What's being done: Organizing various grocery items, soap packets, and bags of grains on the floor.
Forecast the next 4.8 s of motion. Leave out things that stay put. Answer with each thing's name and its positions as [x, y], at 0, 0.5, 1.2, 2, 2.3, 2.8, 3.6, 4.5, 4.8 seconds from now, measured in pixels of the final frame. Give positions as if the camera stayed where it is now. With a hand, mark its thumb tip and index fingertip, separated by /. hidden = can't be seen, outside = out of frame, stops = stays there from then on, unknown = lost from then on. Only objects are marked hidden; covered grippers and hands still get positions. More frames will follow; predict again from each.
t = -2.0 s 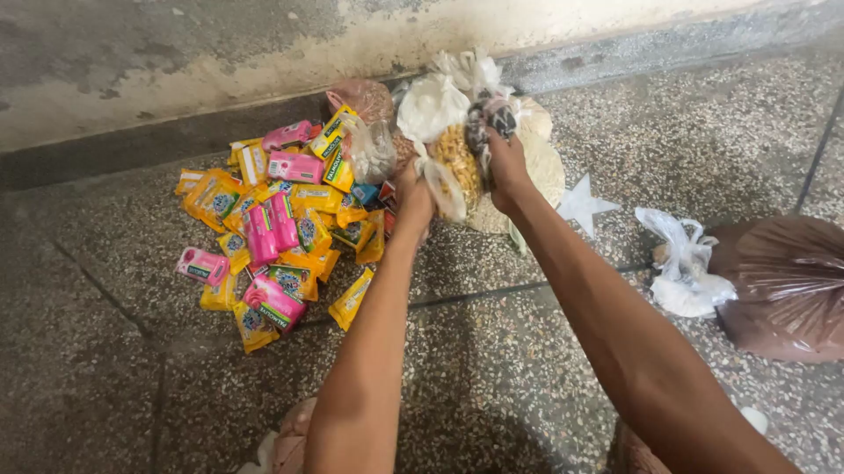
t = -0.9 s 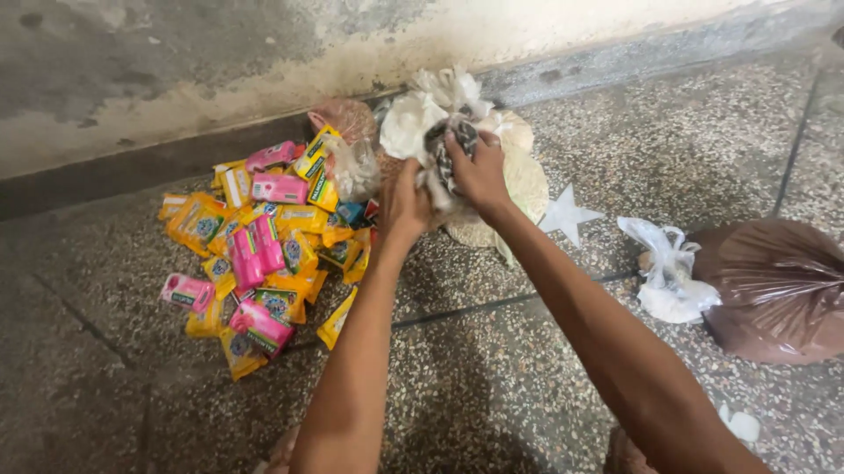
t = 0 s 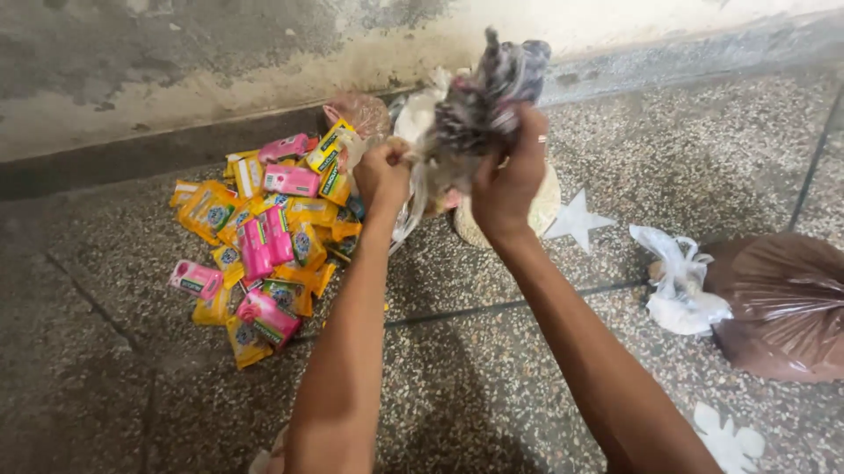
dark patterned cloth: [485, 103] [458, 164] [435, 225] [461, 199] [426, 221] [445, 185] [437, 218] [457, 239] [457, 239]
clear bag of yellow snacks: [415, 198] [414, 196] [406, 211] [422, 198] [422, 175] [411, 200] [411, 177] [572, 203] [643, 270]
left hand: [410, 157]/[406, 153] [407, 156]/[418, 141] [406, 169]/[417, 162] [430, 154]/[431, 146] [386, 146]/[390, 137] [420, 138]/[420, 139] [406, 145]/[413, 151] [597, 172]/[599, 168] [695, 214]/[695, 211]
right hand: [504, 133]/[506, 102] [497, 136]/[491, 130] [463, 184]/[450, 171] [476, 144]/[475, 120] [438, 206]/[434, 179] [455, 176]/[452, 147] [456, 201]/[448, 188] [582, 204]/[614, 189] [684, 231]/[700, 250]

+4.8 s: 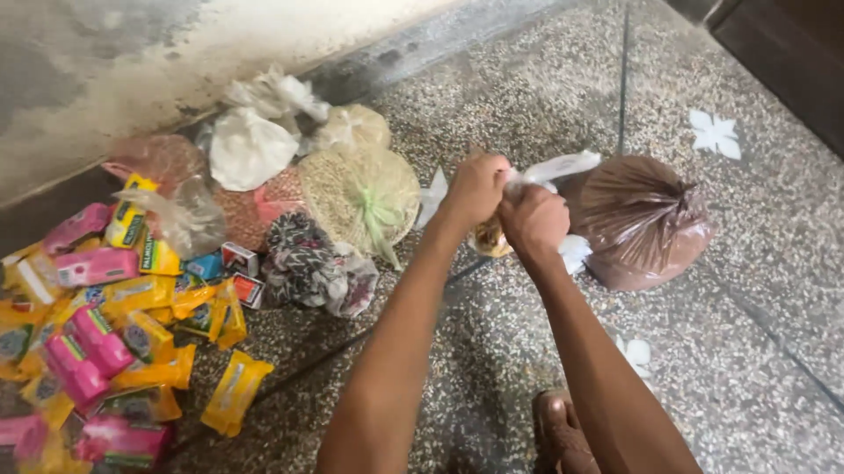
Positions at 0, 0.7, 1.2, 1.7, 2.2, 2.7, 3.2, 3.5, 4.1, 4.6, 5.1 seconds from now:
dark patterned cloth: [314, 263] [314, 263] [314, 263] [314, 263] [314, 263] [314, 263] [314, 263] [314, 263] [319, 284] [293, 181] [237, 193]
clear bag of yellow snacks: [496, 230] [519, 210] [516, 242] [495, 227] stops
bag of white powder: [251, 149] [251, 149] [251, 149] [251, 149] [242, 144] [246, 145] [295, 225] [279, 218] [287, 229] [291, 230] [280, 220]
left hand: [506, 172]/[506, 170] [516, 233]/[522, 214] [399, 228]/[402, 212] [249, 184]/[207, 147] [239, 161]/[206, 131] [261, 162]/[210, 121] [281, 197]/[251, 169] [253, 204]/[249, 198] [243, 221]/[242, 215] [265, 222]/[276, 211] [266, 219]/[259, 211]
right hand: [503, 189]/[523, 201] [527, 212]/[573, 202] [459, 222]/[465, 181] [252, 137]/[242, 122] [243, 138]/[245, 127] [239, 135]/[235, 126] [242, 188]/[233, 178] [256, 202]/[262, 185] [344, 291]/[342, 281] [297, 197]/[296, 190] [260, 219]/[261, 192]

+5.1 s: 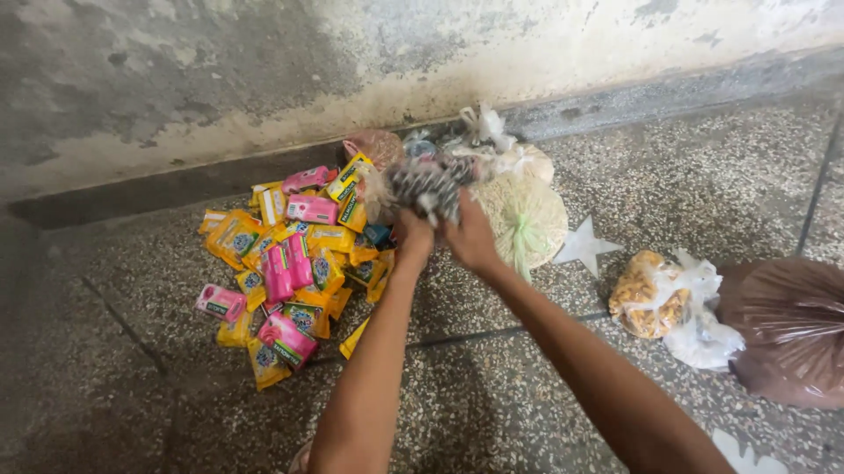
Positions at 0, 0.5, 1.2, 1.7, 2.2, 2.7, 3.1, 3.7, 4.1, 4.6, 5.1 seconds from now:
dark patterned cloth: [430, 184] [455, 180] [484, 177] [477, 151] [463, 168] [476, 164] [468, 158] [458, 217] [450, 244] stops
bag of white powder: [430, 217] [420, 190] [444, 212] [448, 200] [444, 200] [453, 223] [458, 238] [408, 241] [440, 253] [477, 253] [539, 238]
left hand: [425, 212]/[420, 204] [425, 179]/[439, 176] [447, 154]/[438, 175] [433, 146]/[458, 158] [397, 131]/[454, 136] [453, 176]/[451, 194] [435, 172]/[443, 182] [360, 212]/[376, 215] [411, 201]/[418, 208] [456, 204]/[458, 205] [519, 199]/[520, 209]
right hand: [441, 211]/[447, 188] [445, 220]/[444, 198] [456, 198]/[460, 186] [477, 165]/[465, 170] [460, 176]/[438, 177] [466, 187]/[467, 184] [455, 186]/[457, 173] [449, 230]/[473, 202] [422, 225]/[434, 193] [469, 216]/[482, 207] [547, 196]/[557, 189]

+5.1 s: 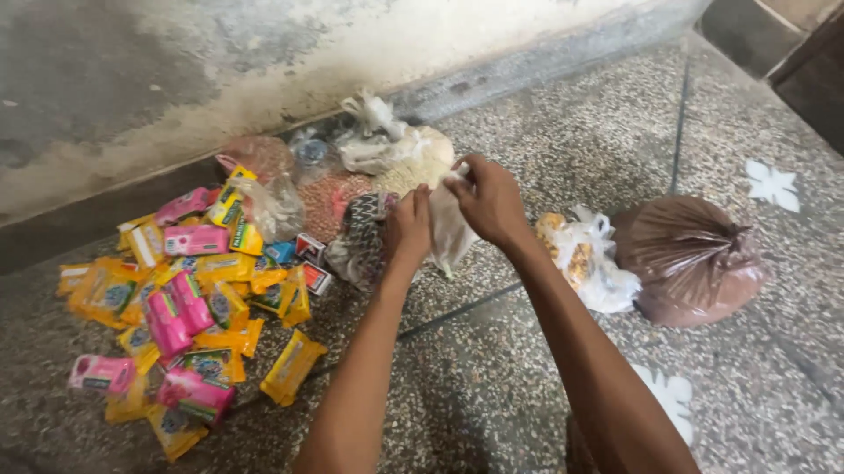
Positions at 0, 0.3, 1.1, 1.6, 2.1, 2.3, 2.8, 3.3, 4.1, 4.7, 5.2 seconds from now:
dark patterned cloth: [364, 237] [364, 237] [364, 237] [364, 237] [364, 237] [364, 237] [364, 237] [364, 237] [373, 258] [393, 204] [373, 195]
bag of white powder: [451, 224] [535, 205] [600, 240] [592, 235] stops
clear bag of beige spice: [371, 153] [371, 153] [371, 153] [371, 153] [371, 153] [354, 159] [360, 181] [347, 198] [334, 232] [365, 207] [364, 209]
left hand: [425, 188]/[430, 197] [538, 204]/[526, 173] [556, 247]/[549, 219] [402, 216]/[386, 194] [343, 200]/[325, 180] [336, 192]/[320, 171] [381, 200]/[331, 169] [321, 184]/[328, 190] [265, 228]/[288, 212] [303, 198]/[341, 177] [330, 192]/[322, 182]
right hand: [448, 180]/[457, 172] [536, 162]/[548, 157] [603, 216]/[613, 198] [416, 198]/[427, 185] [354, 175]/[362, 136] [354, 176]/[350, 138] [364, 178]/[362, 163] [364, 193]/[369, 171] [400, 234]/[391, 245] [398, 175]/[394, 179] [368, 186]/[368, 189]

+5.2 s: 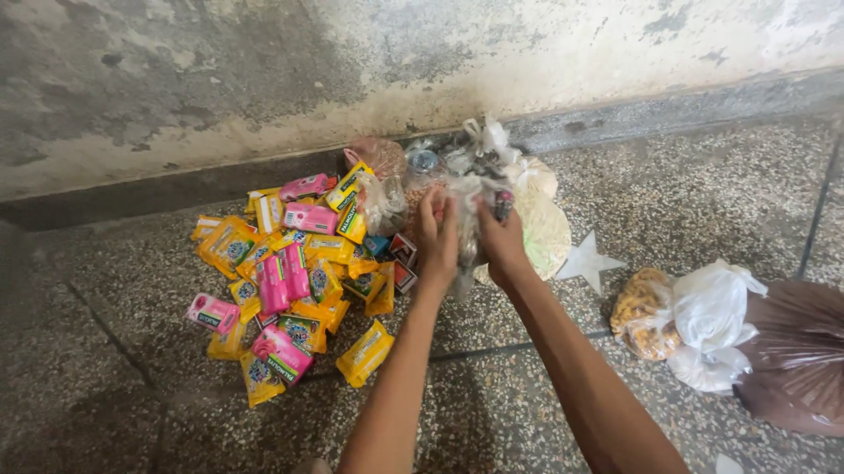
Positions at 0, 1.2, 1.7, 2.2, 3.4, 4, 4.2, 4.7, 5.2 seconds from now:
dark patterned cloth: [496, 211] [434, 212] [469, 223] [465, 253] [484, 272] stops
clear bag of beige spice: [466, 221] [443, 243] [456, 249] [452, 260] [489, 229] [657, 360] [698, 376] [711, 368] [715, 368]
left hand: [449, 199]/[437, 187] [455, 245]/[449, 240] [446, 226]/[450, 220] [462, 260]/[452, 231] [485, 227]/[484, 222] [574, 281]/[566, 280] [565, 282]/[556, 284] [678, 376]/[695, 349] [662, 380]/[693, 354]
right hand: [480, 201]/[476, 203] [450, 229]/[454, 191] [468, 208]/[444, 225] [461, 244]/[463, 223] [495, 241]/[504, 210] [688, 359]/[693, 359] [723, 381]/[734, 386] [730, 375]/[741, 377] [727, 370]/[748, 356]

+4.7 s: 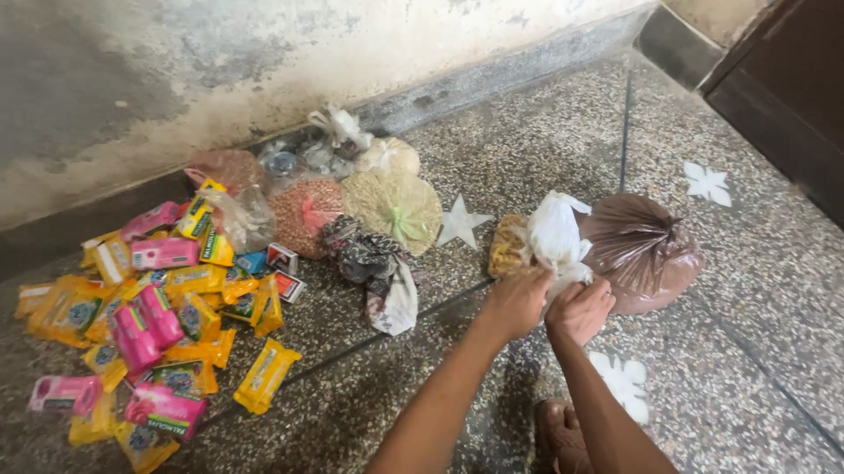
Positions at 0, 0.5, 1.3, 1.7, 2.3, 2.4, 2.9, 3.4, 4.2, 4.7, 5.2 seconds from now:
dark patterned cloth: [373, 267] [373, 267] [373, 267] [373, 267] [373, 267] [373, 267] [373, 267] [373, 267] [362, 298] [304, 235] [344, 221]
small knotted bag of dark spice: [343, 133] [343, 133] [343, 133] [343, 133] [343, 133] [343, 133] [333, 138] [329, 161] [321, 227] [324, 233] [342, 231]
left hand: [543, 298]/[549, 272] [535, 306]/[552, 276] [429, 245]/[416, 210] [337, 224]/[317, 192] [314, 169]/[293, 147] [312, 173]/[288, 147] [306, 198]/[284, 172] [334, 172]/[286, 143] [289, 207]/[298, 210] [290, 227]/[290, 224] [305, 221]/[317, 211]
right hand: [580, 284]/[588, 283] [578, 281]/[588, 264] [436, 240]/[437, 215] [370, 200]/[363, 183] [332, 148]/[342, 97] [331, 143]/[346, 94] [338, 120]/[338, 115] [327, 133]/[330, 134] [347, 298]/[327, 264] [343, 223]/[339, 184] [376, 169]/[368, 193]

